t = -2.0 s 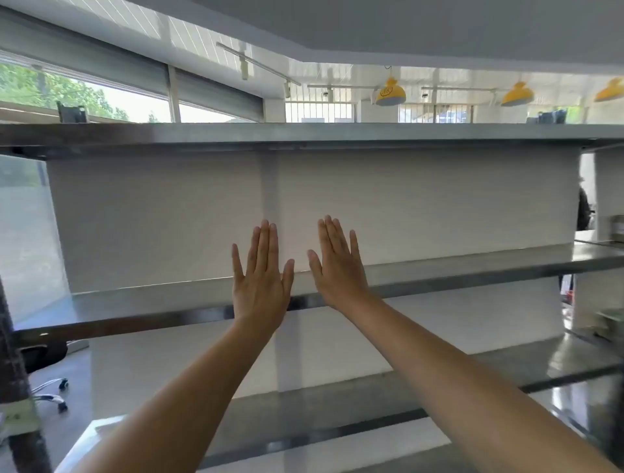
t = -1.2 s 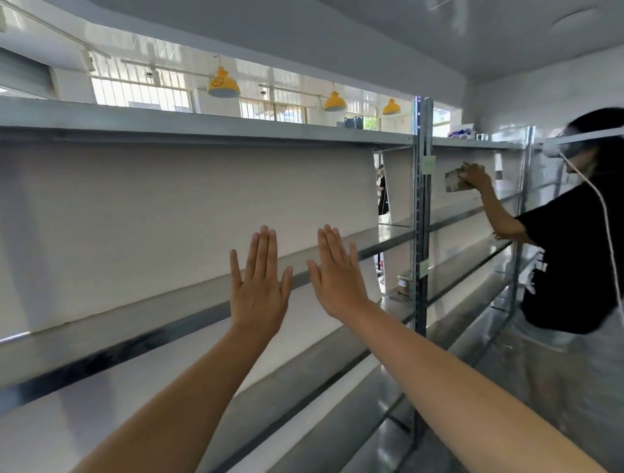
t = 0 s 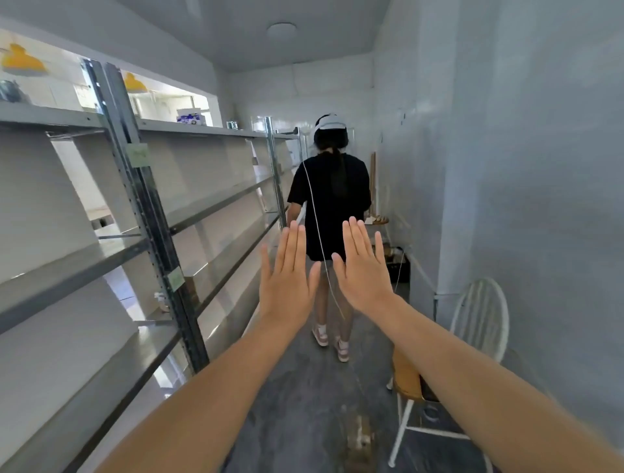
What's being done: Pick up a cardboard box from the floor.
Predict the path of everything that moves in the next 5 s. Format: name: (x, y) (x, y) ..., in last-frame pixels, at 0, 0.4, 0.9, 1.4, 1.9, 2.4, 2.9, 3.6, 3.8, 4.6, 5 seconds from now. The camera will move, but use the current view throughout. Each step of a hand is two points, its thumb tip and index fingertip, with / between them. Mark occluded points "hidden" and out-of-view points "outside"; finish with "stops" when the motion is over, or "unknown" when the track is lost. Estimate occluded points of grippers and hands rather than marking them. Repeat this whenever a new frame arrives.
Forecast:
left hand: (313, 262)/(297, 230) (335, 264)/(320, 235) (318, 240)/(306, 216) (297, 244)/(287, 223) (300, 240)/(291, 221) (330, 237)/(320, 219) (357, 237)/(347, 221) (364, 240)/(355, 225) (361, 243)/(352, 229) (340, 256)/(335, 247) (347, 278)/(342, 268)
right hand: (337, 252)/(350, 222) (356, 259)/(369, 233) (336, 237)/(348, 214) (310, 241)/(323, 219) (316, 239)/(328, 219) (335, 232)/(345, 216) (363, 235)/(372, 221) (369, 238)/(378, 224) (366, 240)/(373, 227) (345, 258)/(353, 249) (352, 278)/(359, 270)

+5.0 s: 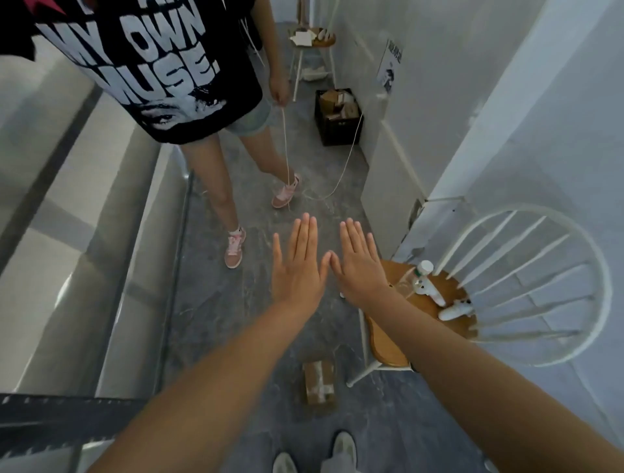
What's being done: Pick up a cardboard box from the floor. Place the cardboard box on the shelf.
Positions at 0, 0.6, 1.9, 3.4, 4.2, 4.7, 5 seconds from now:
small taped cardboard box with green note: (319, 381) (319, 381) (318, 377) (208, 303) hidden hidden hidden
left hand: (324, 253)/(307, 222) (310, 293)/(295, 276) (301, 374)/(310, 383) (146, 291)/(181, 300) unknown
right hand: (333, 250)/(346, 223) (322, 314)/(326, 295) (331, 363)/(325, 374) (235, 269)/(217, 262) unknown

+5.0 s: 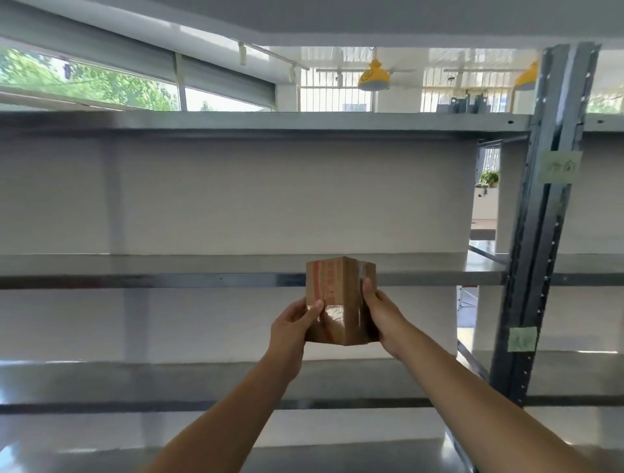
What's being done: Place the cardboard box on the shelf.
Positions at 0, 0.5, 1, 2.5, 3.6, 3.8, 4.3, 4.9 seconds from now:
small taped cardboard box with green note: (340, 300) (319, 313) (305, 313) (304, 303) (295, 283) (291, 291) (296, 305) (289, 306)
left hand: (322, 306)/(320, 301) (318, 316)/(298, 309) (261, 295)/(284, 299) (280, 309)/(275, 286) (284, 302)/(286, 290) (285, 310)/(282, 290) (272, 310)/(272, 297) (271, 296)/(248, 308)
right hand: (364, 271)/(355, 291) (347, 292)/(345, 313) (330, 307)/(329, 311) (338, 280)/(311, 297) (337, 283)/(325, 278) (325, 296)/(319, 283) (309, 329)/(356, 282) (346, 300)/(331, 302)

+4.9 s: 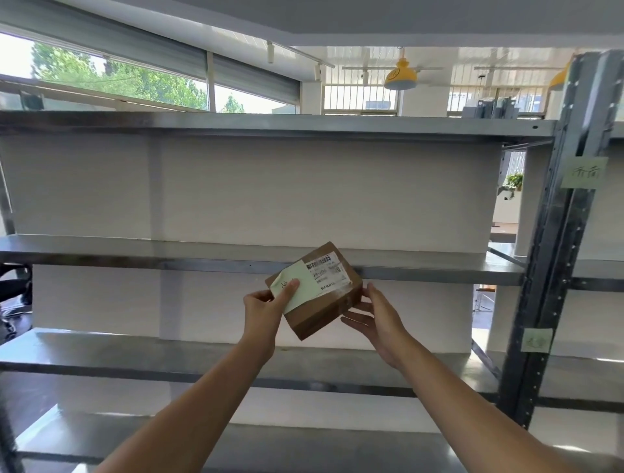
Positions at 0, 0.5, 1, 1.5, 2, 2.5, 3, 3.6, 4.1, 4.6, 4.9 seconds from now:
small taped cardboard box with green note: (314, 290) (328, 288) (318, 295) (215, 336) (47, 374) outside outside outside outside outside outside
left hand: (300, 279)/(278, 290) (306, 277)/(287, 282) (274, 297)/(279, 289) (162, 350)/(169, 336) outside outside outside outside outside outside outside
right hand: (366, 287)/(351, 289) (369, 279)/(357, 274) (359, 287)/(352, 273) (260, 322)/(243, 312) (119, 351)/(93, 335) outside outside outside outside outside outside

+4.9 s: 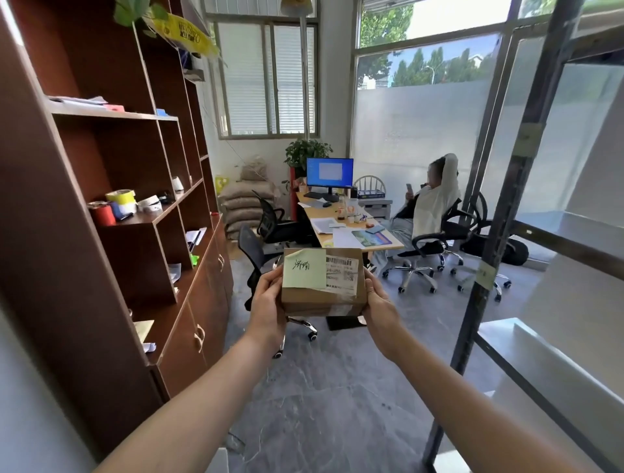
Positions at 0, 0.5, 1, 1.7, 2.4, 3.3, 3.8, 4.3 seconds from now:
small taped cardboard box with green note: (324, 281) (302, 266) (308, 255) (339, 236) (354, 231) (374, 225) (412, 242) (445, 270)
left hand: (282, 280)/(288, 268) (266, 263)/(273, 253) (278, 252)/(282, 244) (314, 234)/(317, 227) (332, 227)/(335, 220) (356, 218)/(363, 211) (394, 233)/(403, 227) (424, 257)/(435, 253)
right hand: (366, 283)/(354, 269) (341, 267)/(333, 254) (343, 256)/(335, 245) (368, 237)/(361, 227) (380, 233)/(374, 226) (395, 229)/(394, 224) (435, 246)/(434, 243) (470, 281)/(469, 277)

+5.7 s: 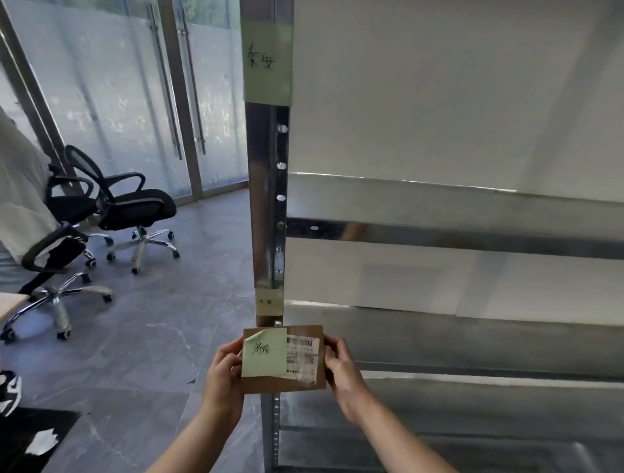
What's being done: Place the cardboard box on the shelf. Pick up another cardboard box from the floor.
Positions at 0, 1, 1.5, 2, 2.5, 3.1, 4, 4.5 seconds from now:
small taped cardboard box with green note: (284, 359) (321, 346) (354, 326) (354, 327) (351, 328) (352, 332) (352, 332) hidden
left hand: (241, 363)/(249, 344) (276, 349)/(286, 328) (316, 324)/(323, 304) (326, 321)/(328, 308) (325, 323)/(330, 311) (319, 330)/(322, 320) outside outside
right hand: (322, 346)/(315, 338) (364, 339)/(352, 333) (391, 336)/(383, 315) (383, 334)/(376, 314) (380, 335)/(372, 316) (394, 330)/(388, 325) outside outside

